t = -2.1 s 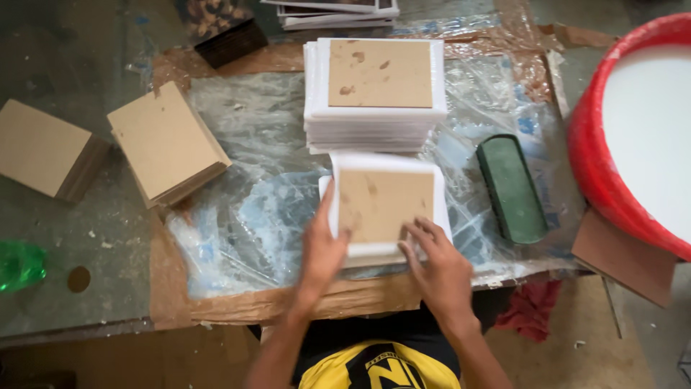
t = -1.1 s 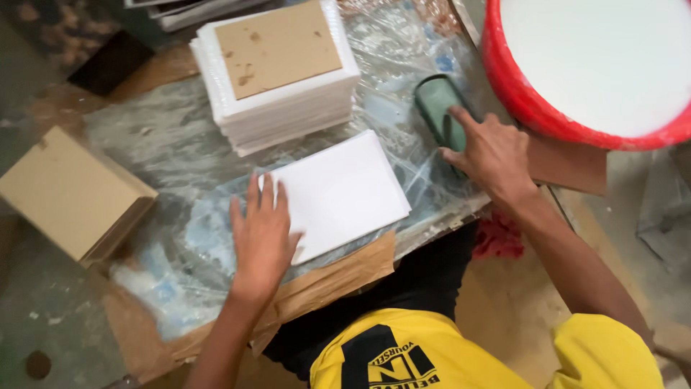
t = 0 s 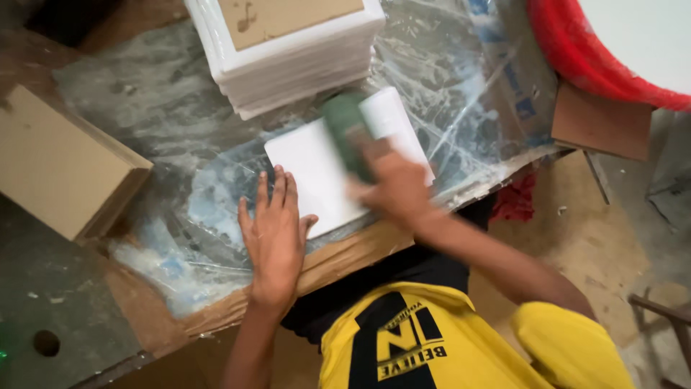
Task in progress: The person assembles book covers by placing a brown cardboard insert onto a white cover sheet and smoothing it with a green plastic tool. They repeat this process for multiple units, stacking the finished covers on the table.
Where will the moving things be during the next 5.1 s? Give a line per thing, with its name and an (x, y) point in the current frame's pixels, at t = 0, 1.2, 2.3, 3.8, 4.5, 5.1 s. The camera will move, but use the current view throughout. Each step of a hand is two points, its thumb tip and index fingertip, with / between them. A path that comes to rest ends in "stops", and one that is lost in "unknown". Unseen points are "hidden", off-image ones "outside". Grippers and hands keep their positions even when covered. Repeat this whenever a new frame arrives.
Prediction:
green plastic brush: (352, 135) (474, 73) stops
brown cardboard insert: (59, 162) (24, 158) (344, 182) (92, 108) (45, 148) (45, 148)
brown cardboard insert: hidden hidden hidden (411, 154) (349, 165) (348, 161)
left hand: (315, 216)/(289, 172) (102, 151)/(55, 183) (330, 240)/(334, 207) (180, 192)/(170, 178) (293, 174)/(256, 153) (289, 182)/(267, 164)
right hand: (348, 181)/(357, 134) (414, 164)/(420, 135) (399, 186)/(391, 157) (470, 163)/(469, 151) (370, 177)/(368, 158) (371, 177)/(367, 159)

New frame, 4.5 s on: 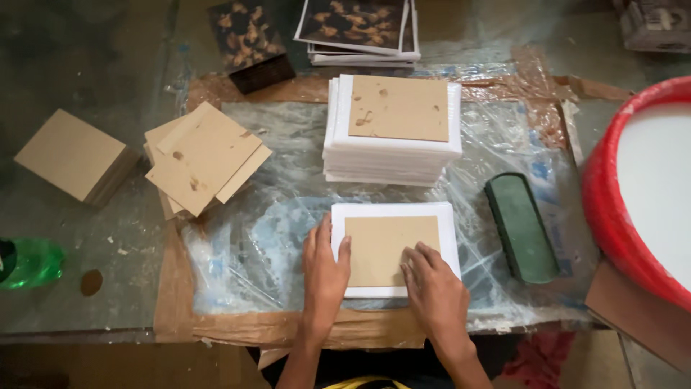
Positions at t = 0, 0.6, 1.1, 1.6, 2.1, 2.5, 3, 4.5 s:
brown cardboard insert: (392, 251) (391, 249) (390, 251) (390, 253) (395, 248) (406, 245) (400, 244) (387, 247)
left hand: (346, 240)/(327, 213) (340, 245)/(329, 226) (339, 256)/(330, 231) (333, 251)/(336, 232) (358, 230)/(339, 203) (358, 230)/(338, 205) (355, 227)/(337, 205) (338, 215)/(330, 213)

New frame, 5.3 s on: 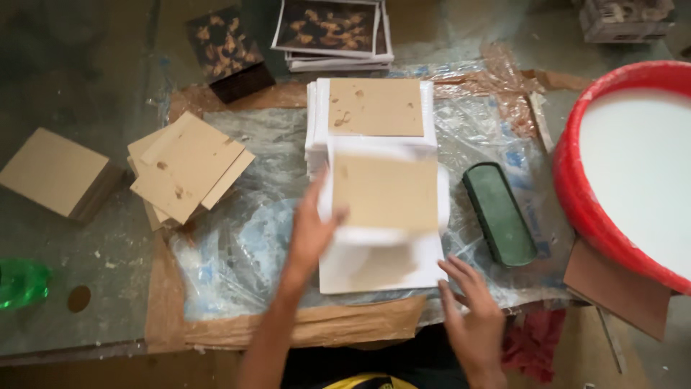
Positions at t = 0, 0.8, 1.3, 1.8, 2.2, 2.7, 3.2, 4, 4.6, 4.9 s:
green plastic brush: (500, 214) (495, 212) (546, 210) (610, 207) (464, 214) (495, 212) (520, 210) (452, 232) (475, 207) (466, 219)
brown cardboard insert: (188, 169) (188, 169) (188, 169) (188, 169) (188, 169) (188, 169) (188, 169) (188, 169) (188, 169) (167, 193)
brown cardboard insert: (385, 192) (378, 140) stops
white cover sheet: (385, 190) (374, 141) stops
left hand: (346, 211)/(325, 167) (331, 228)/(318, 188) (344, 295)/(339, 253) (344, 294)/(338, 251) (341, 291)/(334, 250) (340, 292)/(334, 250) (339, 292)/(333, 251) (444, 320)/(438, 295) (224, 260)/(212, 223) (153, 232)/(160, 208)
right hand: (441, 285)/(443, 262) (490, 240)/(510, 210) unknown

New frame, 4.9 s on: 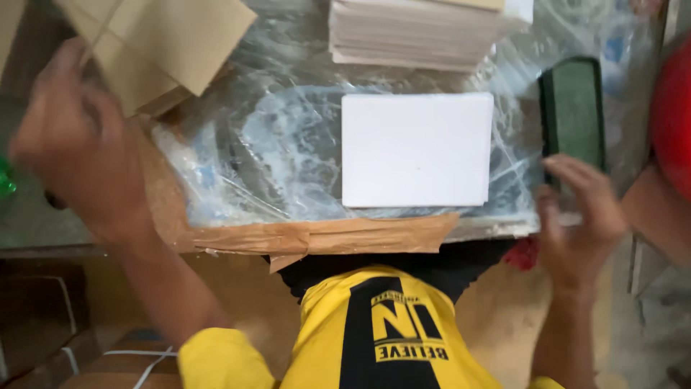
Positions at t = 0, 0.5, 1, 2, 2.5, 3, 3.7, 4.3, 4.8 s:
green plastic brush: (573, 121) (573, 121) (573, 121) (573, 121) (573, 121) (573, 121) (543, 158) (503, 102) (575, 142)
brown cardboard insert: (113, 43) (413, 167) (409, 166) (414, 167) (435, 86) (412, 8) hidden hidden hidden
brown cardboard insert: (194, 38) (194, 38) (194, 38) (194, 38) (194, 38) (194, 38) (194, 38) (194, 38) (341, 61)
white cover sheet: (416, 149) (416, 149) (416, 149) (412, 164) (433, 89) (427, 18) hidden hidden hidden
left hand: (112, 105)/(111, 68) (361, 207)/(385, 178) (378, 199)/(378, 179) (361, 151)/(351, 143) (375, 118)/(355, 54) (380, 37)/outside (401, 213)/(416, 185) (344, 175)/(351, 158) (285, 121)/(285, 93)
right hand: (535, 184)/(546, 165) (466, 193)/(466, 169) (467, 182)/(466, 171) (408, 188)/(410, 155) (485, 190)/(490, 169) (544, 173)/(585, 142) (495, 174)/(532, 129) (470, 143)/(497, 96) (510, 194)/(511, 173)

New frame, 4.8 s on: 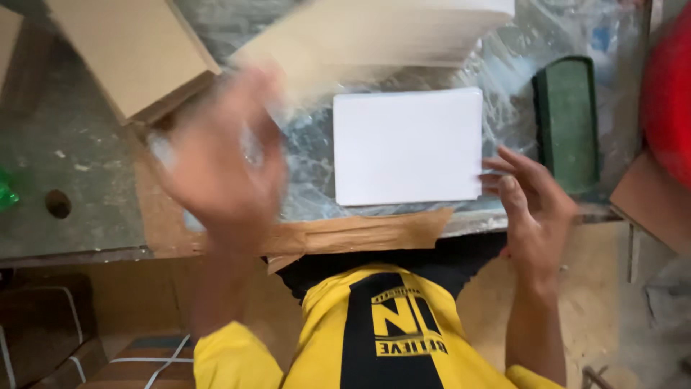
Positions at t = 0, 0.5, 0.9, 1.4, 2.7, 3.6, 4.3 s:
green plastic brush: (567, 125) (567, 125) (567, 125) (567, 125) (567, 125) (567, 125) (396, 126)
brown cardboard insert: (324, 49) (408, 150) (406, 153) (402, 151) (398, 152) outside hidden
white cover sheet: (407, 147) (407, 147) (407, 147) (407, 147) (412, 147) outside hidden
left hand: (264, 116)/(260, 87) (351, 189)/(370, 167) (354, 205)/(373, 175) (363, 201)/(373, 173) (344, 139)/(334, 133) outside (355, 185)/(352, 130)
right hand: (503, 180)/(504, 158) (462, 179)/(472, 141) (460, 178)/(461, 150) (460, 170)/(460, 151) (399, 178)/(405, 143) (550, 198)/(575, 168) (390, 166)/(418, 115)

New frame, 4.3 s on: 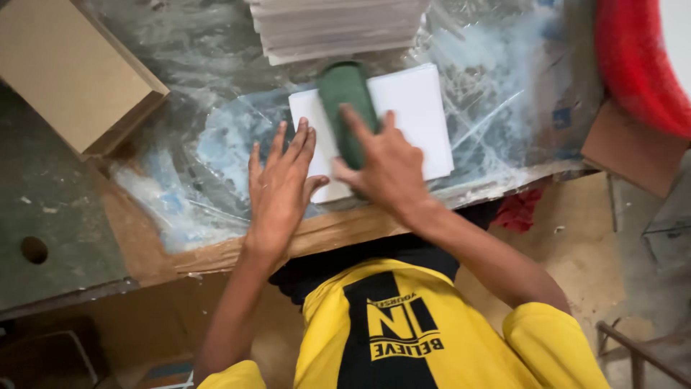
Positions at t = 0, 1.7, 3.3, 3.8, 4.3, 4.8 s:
green plastic brush: (350, 119) (479, 117) (479, 117) (479, 117) (479, 117) (502, 85)
brown cardboard insert: (70, 70) (330, 151) (342, 153) (352, 154) hidden hidden
white cover sheet: (373, 132) (373, 132) (362, 154) (368, 153) hidden hidden
left hand: (322, 183)/(309, 131) (277, 177)/(277, 153) (314, 133)/(292, 131) (338, 157)/(310, 133) unknown
right hand: (353, 158)/(369, 105) (447, 152)/(442, 117) (367, 165)/(361, 137) (370, 165)/(369, 130) (475, 139)/(487, 117) (490, 101)/(509, 51)

